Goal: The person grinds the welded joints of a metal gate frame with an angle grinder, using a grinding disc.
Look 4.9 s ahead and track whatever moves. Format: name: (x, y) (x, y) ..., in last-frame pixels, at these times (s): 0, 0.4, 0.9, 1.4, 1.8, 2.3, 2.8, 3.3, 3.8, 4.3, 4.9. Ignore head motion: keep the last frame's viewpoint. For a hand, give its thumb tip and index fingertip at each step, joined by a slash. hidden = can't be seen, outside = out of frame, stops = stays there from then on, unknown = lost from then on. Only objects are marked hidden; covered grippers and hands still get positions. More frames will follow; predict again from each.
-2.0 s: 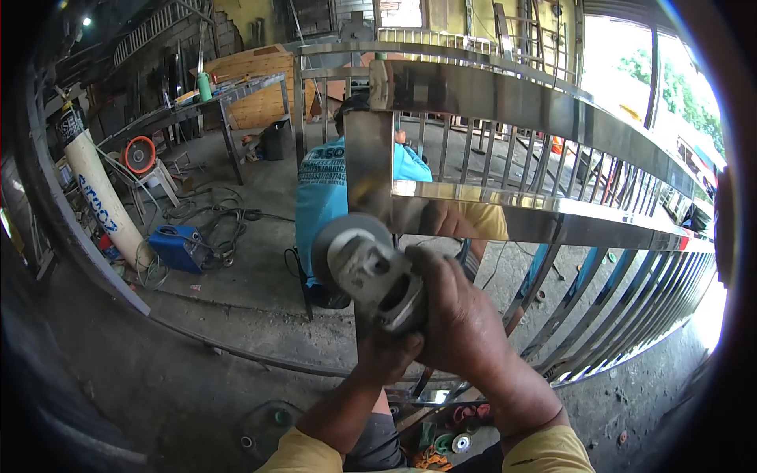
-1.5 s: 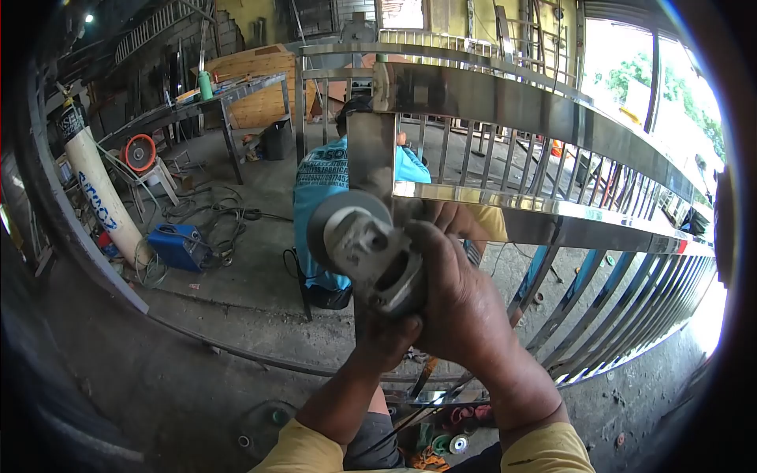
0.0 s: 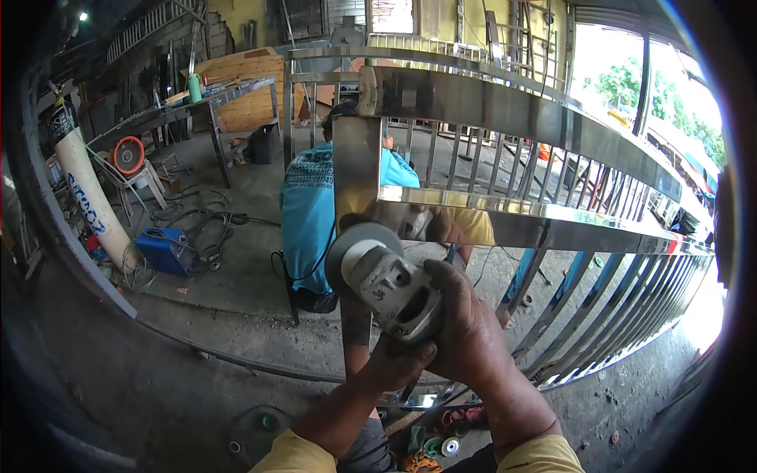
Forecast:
green and black angle grinder: (400, 302) (390, 309) (470, 432) (477, 437) (458, 441) (460, 443) (482, 453) (473, 460) (533, 464) (540, 454) (555, 448)
grey abrasive disc: (362, 257) (351, 272) (444, 393) (467, 402) (461, 399) (482, 400) (518, 410) (503, 413) (583, 417) (583, 421) (594, 424)
left hand: (431, 343)/(428, 296) (421, 342)/(423, 307) (480, 456)/(481, 429) (470, 472)/(483, 457) (457, 470)/(465, 452) (456, 471)/(455, 452) outside/(457, 454) outside/(473, 457) (437, 418)/(426, 415) (418, 450)/(410, 444) (428, 452)/(421, 448)
right hand: (415, 331)/(436, 263) (407, 339)/(423, 272) (467, 428)/(487, 391) (486, 431)/(477, 427) (476, 427)/(460, 423) (482, 431)/(463, 427) (512, 442)/(490, 429) (499, 445)/(479, 433) (573, 449)/(548, 428) (574, 449)/(555, 424) (570, 451)/(554, 424)

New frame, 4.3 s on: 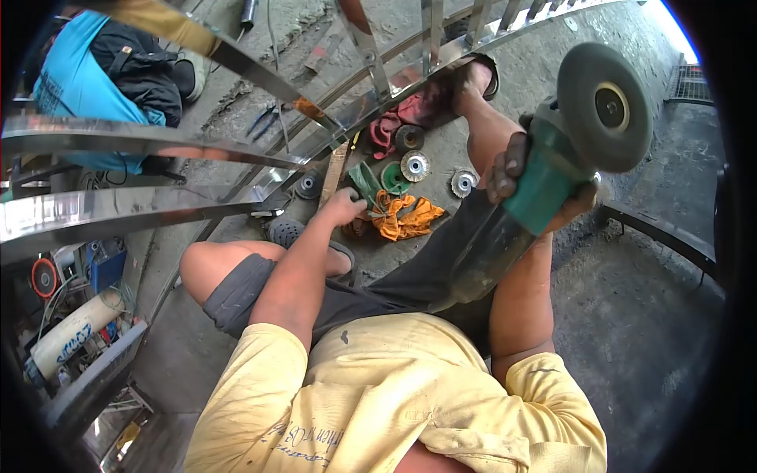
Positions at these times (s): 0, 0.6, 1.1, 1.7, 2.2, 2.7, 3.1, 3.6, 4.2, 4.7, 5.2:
green and black angle grinder: (530, 201) (559, 180) (551, 184) (524, 170) (493, 171) (447, 162) (392, 187) (342, 268) (227, 348) (249, 436) (246, 381)
grey abrasive disc: (604, 108) (632, 120) (622, 120) (602, 103) (502, 69) (439, 61) (343, 66) (269, 179) (173, 253) (260, 449) (218, 319)
left hand: (366, 206)/(356, 200) (388, 195)/(380, 192) (344, 225)/(338, 225) (346, 231)/(342, 233) (343, 209)/(337, 207) (350, 206)/(344, 204) (348, 161)/(346, 156) (260, 187)/(283, 161) (88, 289)/(93, 272) (149, 420)/(145, 410) (216, 403)/(166, 300)
right hand: (607, 189)/(531, 116) (600, 191)/(532, 112) (589, 198)/(526, 124) (578, 186)/(515, 105) (538, 144)/(464, 109) (487, 123)/(431, 103) (414, 130)/(357, 134) (340, 230)/(317, 231) (254, 384)/(219, 325) (291, 441)/(238, 391) (257, 403)/(265, 362)

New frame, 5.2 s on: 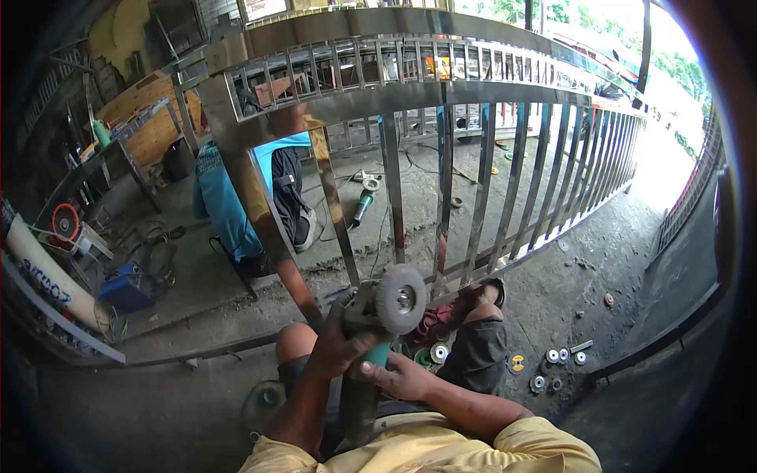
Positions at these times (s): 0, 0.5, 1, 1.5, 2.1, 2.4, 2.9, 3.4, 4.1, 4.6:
green and black angle grinder: (367, 361) (370, 392) (365, 399) (364, 416) (361, 397) (362, 398) (359, 398) (361, 400) (363, 401) (345, 385)
grey abrasive disc: (402, 299) (385, 343) (388, 353) (398, 370) (391, 352) (394, 352) (396, 351) (393, 355) (400, 351) (430, 327)
left hand: (373, 338)/(358, 295) (365, 353)/(385, 348) (376, 371)/(401, 368) (380, 376)/(406, 374) (361, 365)/(386, 353) (363, 368)/(386, 354) (359, 368)/(384, 356) (363, 369)/(384, 356) (364, 374)/(385, 360) (320, 368)/(369, 360)
right hand: (358, 385)/(361, 376) (374, 380)/(365, 347) (367, 379)/(366, 339) (402, 401)/(364, 383) (383, 371)/(384, 348) (385, 368)/(394, 348) (381, 354)/(389, 337) (382, 359)/(383, 347) (393, 355)/(395, 329) (429, 319)/(428, 325)

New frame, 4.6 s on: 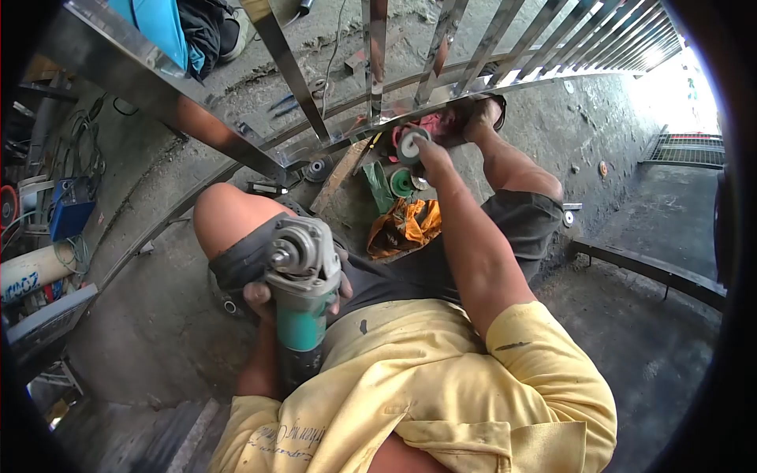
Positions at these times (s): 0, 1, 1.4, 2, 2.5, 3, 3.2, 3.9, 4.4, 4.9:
green and black angle grinder: (302, 310) (341, 275) (330, 303) (322, 328) stops
grey abrasive disc: (412, 144) (440, 145) stops
green-backed buffing disc: (402, 182) (378, 169) (356, 158) (327, 279) (322, 279) (308, 299) (300, 299) (317, 290) (315, 301) (322, 293)
left hand: (253, 293)/(336, 245) (310, 270)/(357, 234) (313, 278)/(357, 235) (304, 293)/(341, 246) (306, 291)/(342, 240) (309, 294)/(341, 238) (310, 288)/(338, 237) (313, 288)/(346, 240) unknown
right hand: (413, 136)/(410, 143) (407, 185)/(406, 186) (381, 175)/(382, 153) (391, 302)/(357, 290) (390, 304)/(357, 286) (378, 276)/(331, 256) (372, 295)/(331, 274) (374, 283)/(363, 267) (375, 287)/(349, 269) (382, 286)/(354, 266)

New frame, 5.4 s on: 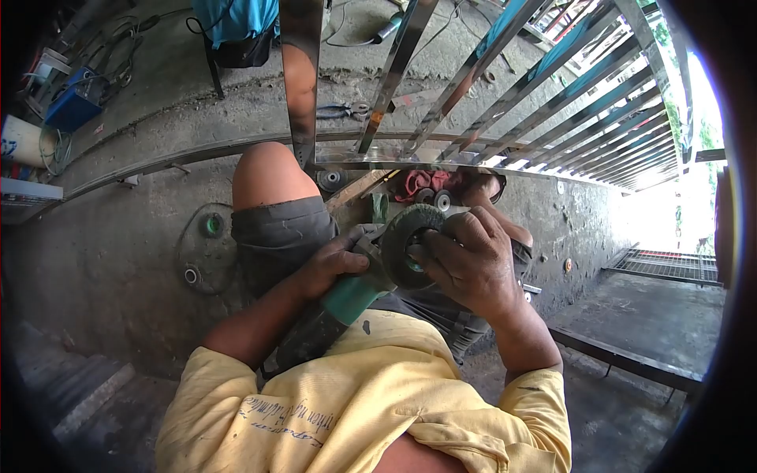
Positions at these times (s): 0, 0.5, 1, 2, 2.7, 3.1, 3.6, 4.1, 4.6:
green and black angle grinder: (347, 302) (347, 302) (349, 301) (346, 303) (348, 304) (348, 304) (349, 300) (412, 230) (522, 245)
green-backed buffing disc: (416, 246) (417, 247) (418, 247) (413, 249) (417, 251) (415, 252) (405, 257) (467, 133) (581, 224)
left hand: (365, 261)/(386, 235) (365, 261)/(386, 235) (367, 261)/(389, 234) (363, 262)/(386, 234) (367, 264)/(390, 237) (369, 266)/(389, 239) (365, 265)/(380, 235) (431, 185)/(400, 131) (553, 177)/(551, 178)
right hand: (434, 264)/(423, 240) (428, 267)/(432, 245) (430, 276)/(439, 260) (411, 293)/(432, 215) (414, 298)/(436, 254) (421, 282)/(448, 227) (399, 299)/(378, 244) (479, 142)/(509, 103) (563, 242)/(520, 190)

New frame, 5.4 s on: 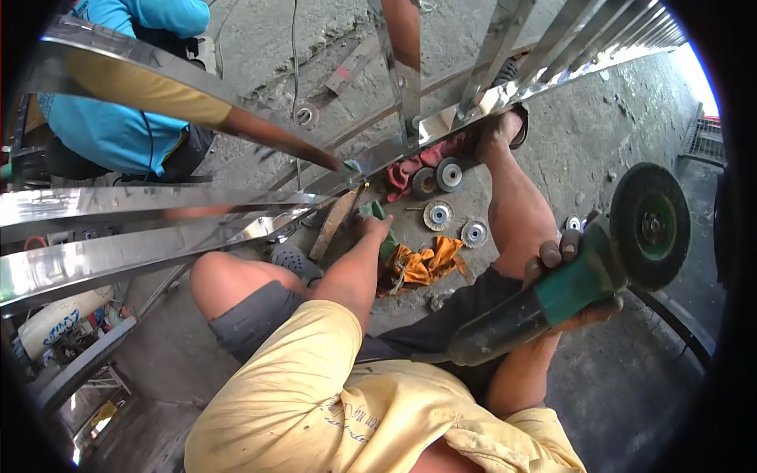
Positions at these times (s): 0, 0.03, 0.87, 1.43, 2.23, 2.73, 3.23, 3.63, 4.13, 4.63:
green and black angle grinder: (554, 298) (552, 293) (431, 305) (413, 296) outside hidden hidden hidden hidden hidden
green-backed buffing disc: (651, 227) (651, 222) (390, 236) (361, 237) (60, 395) hidden hidden hidden hidden hidden
green polishing compound bar: (380, 227) (380, 227) (317, 290) (349, 288) (283, 257) (252, 277) (205, 293) (205, 308) stops
left hand: (390, 217)/(364, 217) (389, 217)/(363, 216) (259, 255)/(308, 227) (328, 231)/(328, 202) (236, 216)/(264, 186) (217, 224)/(244, 201) (168, 261)/(182, 222) (174, 272)/(178, 220) (172, 272)/(165, 211) (170, 263)/(165, 211)
right hand: (619, 312)/(594, 217) (620, 308)/(592, 213) (410, 317)/(468, 236) (380, 294)/(453, 227) unknown

